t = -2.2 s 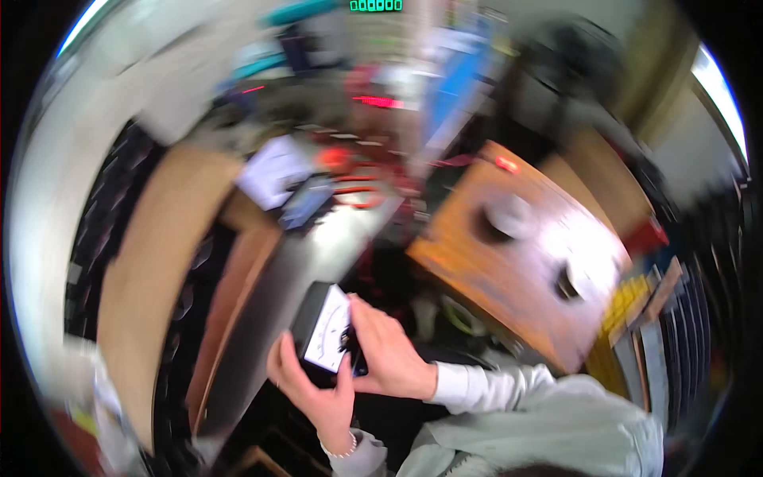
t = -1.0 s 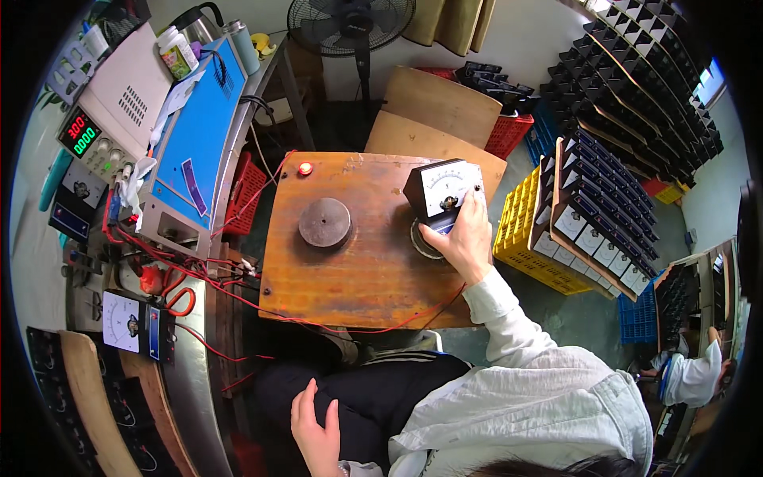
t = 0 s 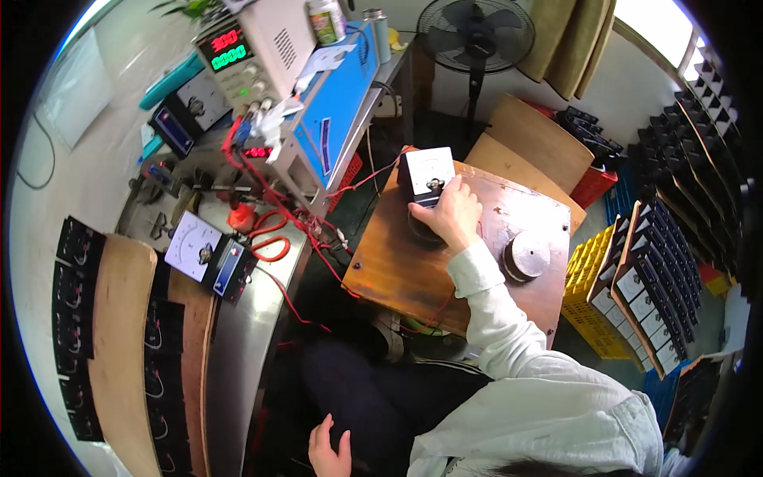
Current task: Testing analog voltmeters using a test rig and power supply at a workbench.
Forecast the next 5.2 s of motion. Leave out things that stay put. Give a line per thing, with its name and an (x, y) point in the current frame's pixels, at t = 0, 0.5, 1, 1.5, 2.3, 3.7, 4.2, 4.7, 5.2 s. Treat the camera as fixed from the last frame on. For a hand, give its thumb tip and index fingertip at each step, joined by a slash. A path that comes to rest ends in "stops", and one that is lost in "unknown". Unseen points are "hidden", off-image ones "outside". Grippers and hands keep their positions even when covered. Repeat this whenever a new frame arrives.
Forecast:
analog voltmeter: (428, 179) (377, 250) (241, 384) (239, 385) (241, 381) outside hidden hidden hidden
analog voltmeter: hidden (71, 337) (71, 337) (71, 337) (71, 337) (71, 337) (71, 337) (71, 337) (88, 405)
analog voltmeter: hidden (72, 297) (72, 297) (72, 297) (72, 297) (72, 297) (72, 297) (72, 297) (80, 354)
analog voltmeter: hidden (79, 254) (79, 254) (79, 254) (79, 254) (79, 254) (79, 254) (79, 254) (86, 305)
red alligator clip lead: hidden hidden (298, 367) (303, 372) (313, 400) (358, 389) (403, 298) (400, 299) (396, 296)
black alligator clip lead: hidden hidden (295, 402) (290, 409) (294, 405) (346, 396) hidden hidden hidden
left hand: (346, 430)/(332, 414) (329, 425)/(280, 412) (262, 394)/(194, 389) (260, 398)/(188, 383) (260, 396)/(193, 378) outside outside (93, 301)/(98, 269) (114, 372)/(108, 332)
right hand: (412, 208)/(458, 179) (361, 302)/(387, 233) (296, 375)/(280, 353) (306, 379)/(299, 366) (310, 406)/(302, 394) (356, 395)/(349, 389) (391, 307)/(396, 300) (387, 302)/(395, 295) (389, 297)/(399, 295)

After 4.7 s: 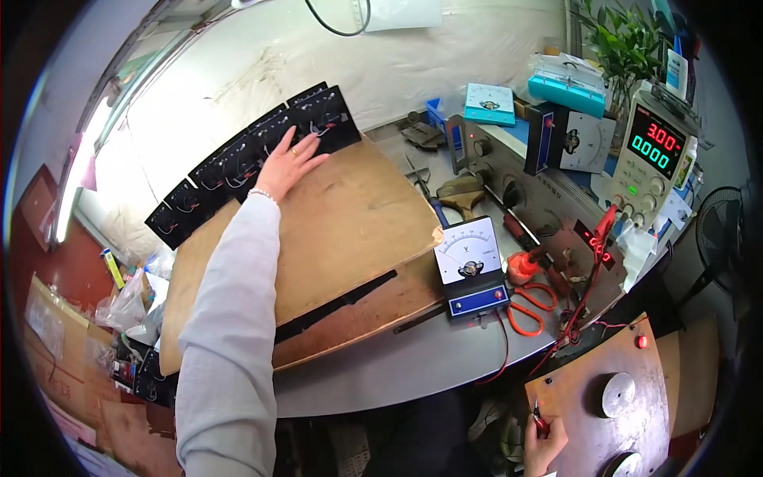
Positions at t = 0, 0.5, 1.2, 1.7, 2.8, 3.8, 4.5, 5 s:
analog voltmeter: (241, 167) (202, 237) (219, 314) (298, 362) (389, 387) (391, 386) (384, 390) (633, 453)
analog voltmeter: (280, 138) (248, 203) (241, 236) stops
analog voltmeter: (327, 122) (307, 178) (302, 203) stops
red alligator clip lead: (541, 425) (540, 419) (534, 435) (469, 448) (422, 438) (451, 415) (437, 422) hidden
black alligator clip lead: hidden hidden hidden (452, 440) (410, 425) (406, 428) (399, 432) hidden
left hand: (298, 164)/(329, 149) (266, 244)/(301, 215) (259, 327)/(202, 305) (326, 368)/(277, 346) (403, 392)/(358, 323) (399, 397)/(355, 325) (391, 403)/(348, 331) (459, 455)/(465, 445)
right hand: (532, 418)/(541, 418) (534, 414)/(542, 420) (522, 429)/(528, 435) (444, 449)/(459, 445) (414, 433)/(420, 430) (443, 416)/(457, 418) (405, 429)/(432, 399) (581, 460)/(638, 450)

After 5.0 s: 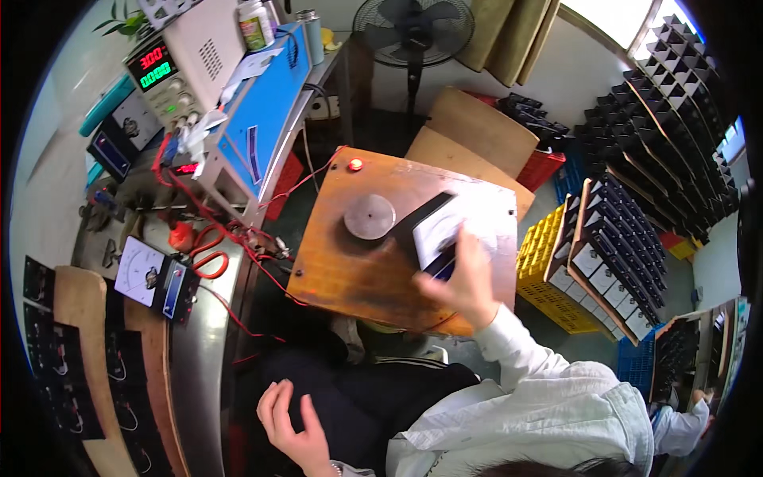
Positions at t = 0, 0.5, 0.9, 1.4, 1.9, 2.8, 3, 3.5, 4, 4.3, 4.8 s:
analog voltmeter: (434, 236) (483, 214) (479, 215) (481, 216) (462, 213) (209, 415) (210, 417) (211, 419) (213, 414) (213, 407) hidden
red alligator clip lead: hidden hidden hidden hidden hidden (263, 400) (262, 401) (264, 399) (277, 432) (322, 427) (325, 386)
black alligator clip lead: hidden hidden hidden hidden hidden (257, 435) (258, 437) (261, 436) (263, 434) (308, 432) hidden
left hand: (301, 395)/(289, 386) (323, 386)/(320, 384) (340, 384)/(334, 374) (338, 395)/(333, 385) (328, 421)/(304, 403) (229, 428)/(169, 420) (230, 429)/(168, 423) (232, 431)/(168, 432) (232, 428)/(172, 427) (234, 423)/(175, 422) unknown
right hand: (421, 283)/(460, 223) (461, 241)/(512, 213) (458, 241)/(510, 216) (460, 241)/(512, 216) (441, 244)/(491, 211) (277, 409)/(258, 389) (274, 410)/(261, 396) (267, 407)/(261, 394) (274, 436)/(263, 431) (318, 437)/(309, 430) (325, 399)/(317, 393)

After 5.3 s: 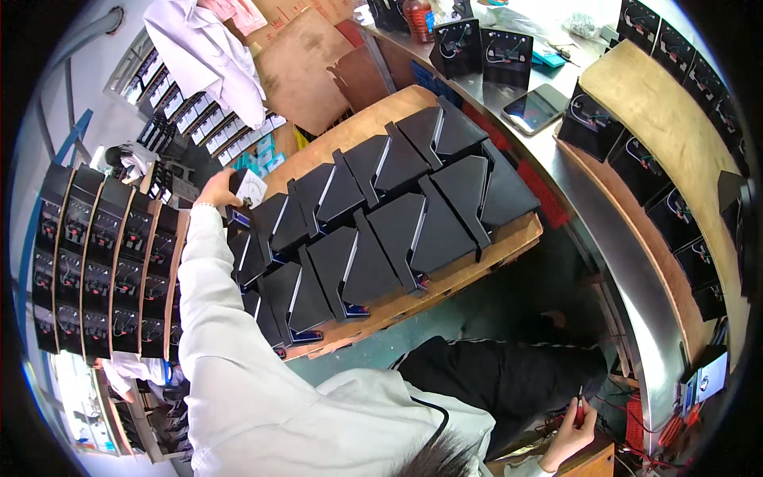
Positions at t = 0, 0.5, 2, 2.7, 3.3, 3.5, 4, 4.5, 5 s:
analog voltmeter: hidden hidden (648, 352) (648, 348) (645, 348) (630, 382) outside outside outside
red alligator clip lead: (581, 413) (565, 412) (596, 403) (619, 400) (619, 406) hidden hidden hidden hidden
left hand: (238, 204)/(235, 170) (427, 81)/(461, 16) (633, 348)/(676, 307) (635, 354)/(678, 301) (632, 354)/(677, 300) (609, 391)/(661, 358) (543, 440)/(569, 444) (526, 432)/(547, 435) (527, 424)/(548, 426)
right hand: (578, 401)/(581, 402) (561, 399)/(570, 400) (598, 385)/(603, 398) (617, 402)/(619, 410) (617, 389)/(640, 394) (591, 385)/(636, 415) outside outside outside

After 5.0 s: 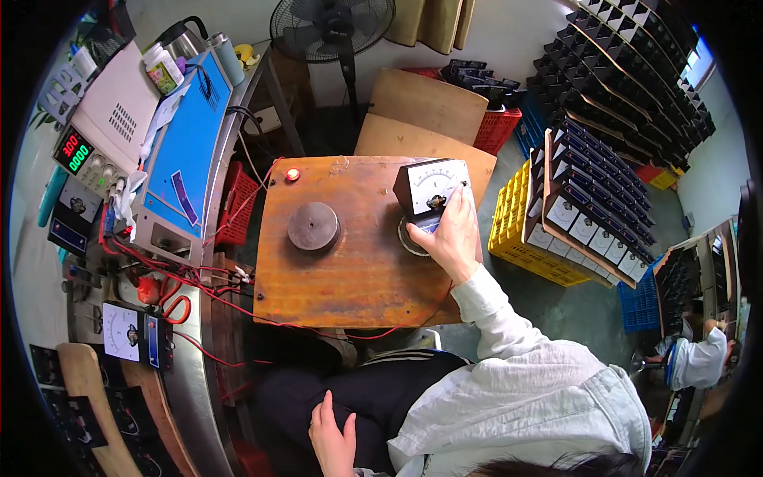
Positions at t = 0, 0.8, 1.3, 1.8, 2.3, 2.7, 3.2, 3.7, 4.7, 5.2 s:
analog voltmeter: (430, 193) (440, 181) (219, 448) (216, 453) (221, 453) (223, 456) (224, 452) outside outside hidden
red alligator clip lead: hidden hidden hidden (250, 442) (263, 422) (264, 428) (263, 427) outside (285, 377) (304, 390)
black alligator clip lead: hidden hidden hidden (264, 467) (270, 464) (272, 467) (277, 462) outside hidden hidden
left hand: (352, 413)/(330, 392) (344, 425)/(315, 408) (248, 449)/(198, 468) (236, 457)/(182, 464) (243, 462)/(189, 469) (244, 464)/(188, 471) (248, 464)/(194, 472) outside outside unknown
right hand: (411, 227)/(461, 185) (423, 215)/(461, 172) (268, 453)/(202, 415) (271, 440)/(223, 412) (271, 428)/(260, 418) (273, 434)/(261, 425) (269, 431)/(266, 423) outside (285, 390)/(284, 381) (307, 403)/(299, 397)

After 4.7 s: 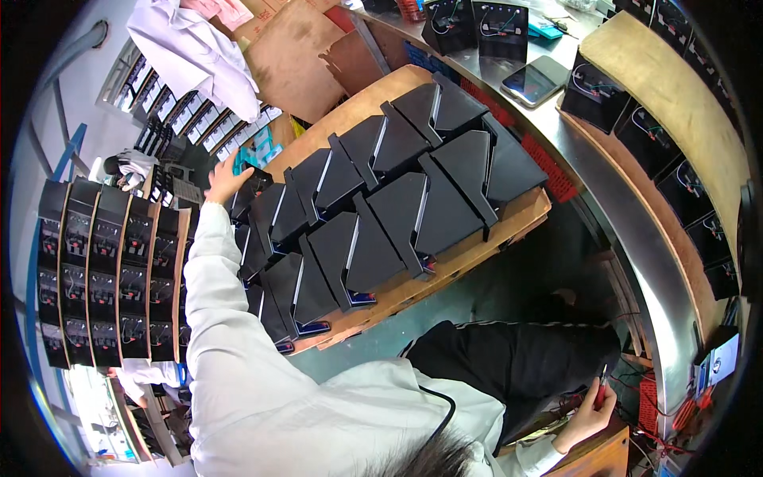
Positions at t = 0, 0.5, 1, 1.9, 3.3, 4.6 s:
analog voltmeter: hidden hidden hidden (665, 330) (653, 317) outside
red alligator clip lead: (601, 395) (585, 396) (560, 410) (590, 408) (633, 380) hidden
black alligator clip lead: hidden hidden (566, 398) (597, 388) (624, 358) hidden
left hand: (245, 169)/(238, 151) (331, 77)/(315, 40) unknown
right hand: (599, 381)/(601, 385) (580, 383)/(588, 384) (558, 402)/(566, 406) (590, 390)/(597, 398) (629, 372)/(636, 385) outside

